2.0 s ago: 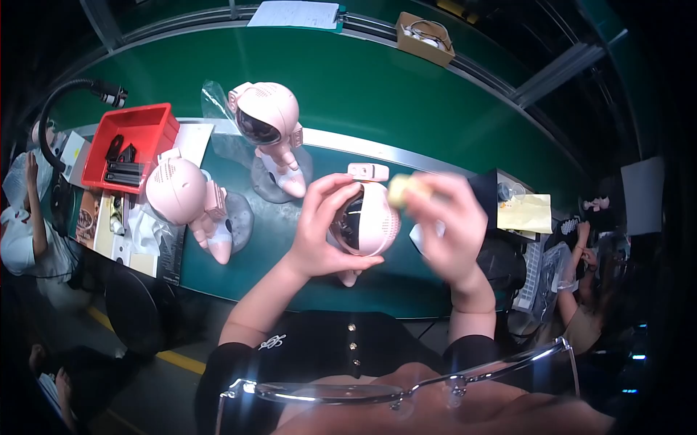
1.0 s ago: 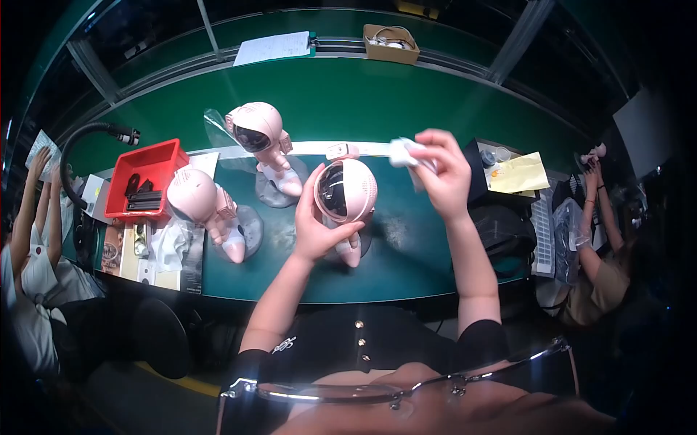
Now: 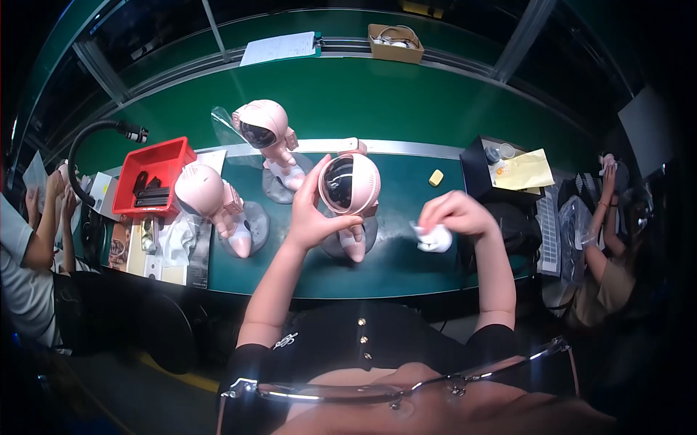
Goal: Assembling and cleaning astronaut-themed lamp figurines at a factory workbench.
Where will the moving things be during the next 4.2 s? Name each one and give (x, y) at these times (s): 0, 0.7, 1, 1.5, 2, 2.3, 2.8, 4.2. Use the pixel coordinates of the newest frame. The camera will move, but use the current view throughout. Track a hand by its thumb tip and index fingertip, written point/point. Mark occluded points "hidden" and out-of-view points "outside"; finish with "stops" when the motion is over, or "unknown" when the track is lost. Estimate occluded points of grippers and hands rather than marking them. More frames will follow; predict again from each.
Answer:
white wiping cloth: (433, 237) (393, 154) (375, 230) (435, 210) (347, 192) (409, 255) (416, 216) (399, 219)
left hand: (362, 222)/(328, 157) (362, 228)/(324, 161) (362, 224)/(326, 161) (363, 233)/(323, 166) (361, 226)/(321, 165) (358, 226)/(324, 165) (354, 233)/(323, 167) (345, 239)/(326, 162)
right hand: (436, 226)/(421, 228) (417, 156)/(408, 138) (407, 234)/(389, 237) (438, 209)/(438, 199) (370, 226)/(358, 214) (418, 238)/(407, 232) (428, 216)/(422, 209) (410, 220)/(400, 216)

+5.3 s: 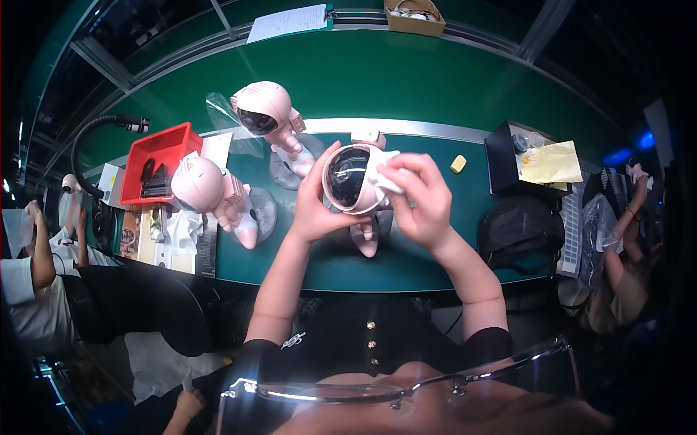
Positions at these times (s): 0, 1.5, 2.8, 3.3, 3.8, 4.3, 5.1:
white wiping cloth: (382, 173) (423, 219) (433, 230) (429, 209) (431, 222) (383, 220) (358, 260)
right hand: (392, 190)/(382, 171) (429, 209)/(424, 203) (440, 223)/(434, 213) (436, 199)/(435, 186) (440, 217)/(429, 208) (392, 230)/(387, 214) (379, 257)/(365, 248)

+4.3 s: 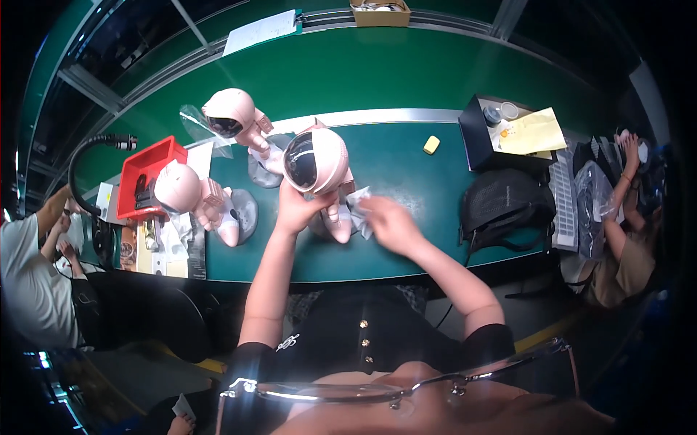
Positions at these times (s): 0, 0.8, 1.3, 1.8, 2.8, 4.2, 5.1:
white wiping cloth: (360, 210) (338, 250) (323, 278) (280, 188) (305, 195) (300, 198) (302, 200)
left hand: (335, 196)/(322, 166) (332, 193)/(325, 173) (311, 271)/(306, 249) (300, 202)/(298, 200) (326, 218)/(327, 212) stops
right hand: (370, 219)/(364, 203) (361, 247)/(345, 239) (327, 269)/(318, 260) (367, 228)/(364, 221) (388, 185)/(385, 182) (367, 223)/(366, 203) (366, 213)/(365, 194)

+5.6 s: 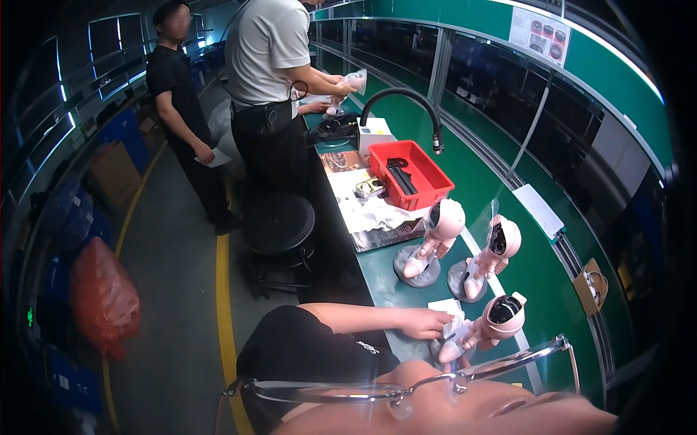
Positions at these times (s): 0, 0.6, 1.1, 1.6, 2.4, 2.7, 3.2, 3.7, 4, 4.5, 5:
pink astronaut lamp figurine: (487, 330) (481, 327) (500, 329) (540, 309) (543, 310) (529, 309) (522, 312) (518, 307) stops
white wiping cloth: (448, 314) (442, 312) (463, 309) (474, 322) (474, 321) (471, 322) (460, 332) (488, 373) (566, 413) (562, 399) (498, 336)
left hand: (437, 338)/(440, 335) (432, 333)/(450, 317) (453, 332)/(482, 320) (461, 325)/(479, 311) (470, 340)/(481, 331) (459, 334)/(463, 329) (464, 334)/(464, 331) (468, 362)/(486, 354) (473, 340)/(487, 332) (490, 332)/(504, 298) (499, 329)/(510, 305)
right hand: (446, 364)/(460, 357) (449, 348)/(470, 346) (463, 340)/(484, 336) (517, 315)/(526, 318) (520, 316)/(528, 313) (510, 317)/(520, 312) (494, 329)/(503, 334) (499, 378)/(499, 369) (566, 414)/(571, 412) (564, 404)/(568, 393) (484, 346)/(488, 337)

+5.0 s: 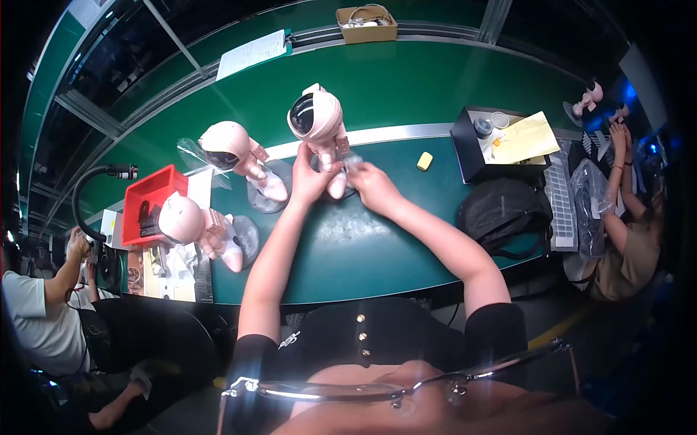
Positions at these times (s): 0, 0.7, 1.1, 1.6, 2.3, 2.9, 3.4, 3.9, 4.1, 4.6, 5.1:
pink astronaut lamp figurine: (323, 139) (349, 157) (356, 160) (355, 155) (304, 184) (346, 197) (337, 201) stops
white wiping cloth: (352, 164) (401, 214) (338, 194) (410, 205) (411, 203) (383, 196) (396, 195) hidden hidden hidden (393, 191)
left hand: (342, 164)/(320, 140) (364, 185)/(341, 161) (335, 177)/(341, 160) (379, 185)/(357, 164) (342, 218)/(332, 183) (358, 233)/(338, 194) (330, 193)/(285, 144) (245, 164)/(269, 130) unknown
right hand: (357, 183)/(347, 176) (418, 220)/(410, 207) (332, 233)/(336, 198) (424, 210)/(416, 204) (423, 210)/(418, 197) (399, 198)/(386, 193) (406, 196)/(397, 189) (408, 194)/(403, 187) (410, 195)/(403, 187) (407, 197)/(400, 188) (403, 194)/(396, 186)

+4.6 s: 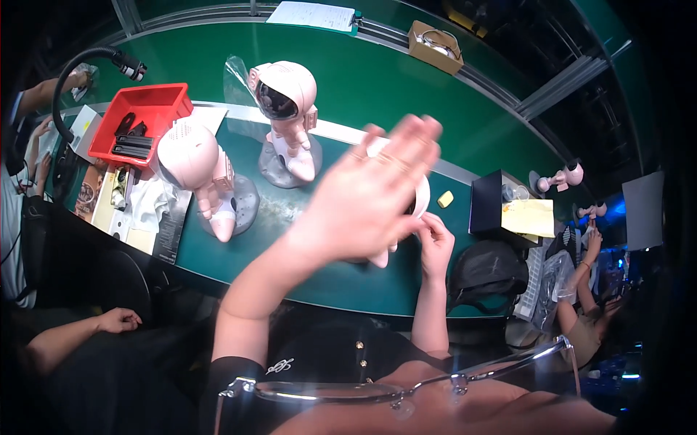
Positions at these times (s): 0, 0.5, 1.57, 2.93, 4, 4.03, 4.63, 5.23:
pink astronaut lamp figurine: (401, 209) (401, 209) (401, 209) (381, 209) (369, 190) (362, 191) (361, 200) (364, 212)
white wiping cloth: hidden (408, 214) (402, 219) (399, 227) (412, 227) (411, 227) (327, 271) (350, 206)
left hand: (414, 219)/(423, 139) (357, 281)/(377, 278) (346, 269)/(366, 259) (375, 246)/(355, 190) (343, 236)/(346, 178) (346, 237)/(346, 178) (335, 229)/(351, 190) (331, 224)/(344, 192)
right hand: (420, 225)/(418, 215) (415, 220)/(412, 210) (413, 225)/(410, 213) (411, 234)/(407, 224) (422, 237)/(420, 225) (421, 236)/(419, 224) (339, 277)/(333, 275) (358, 221)/(353, 209)

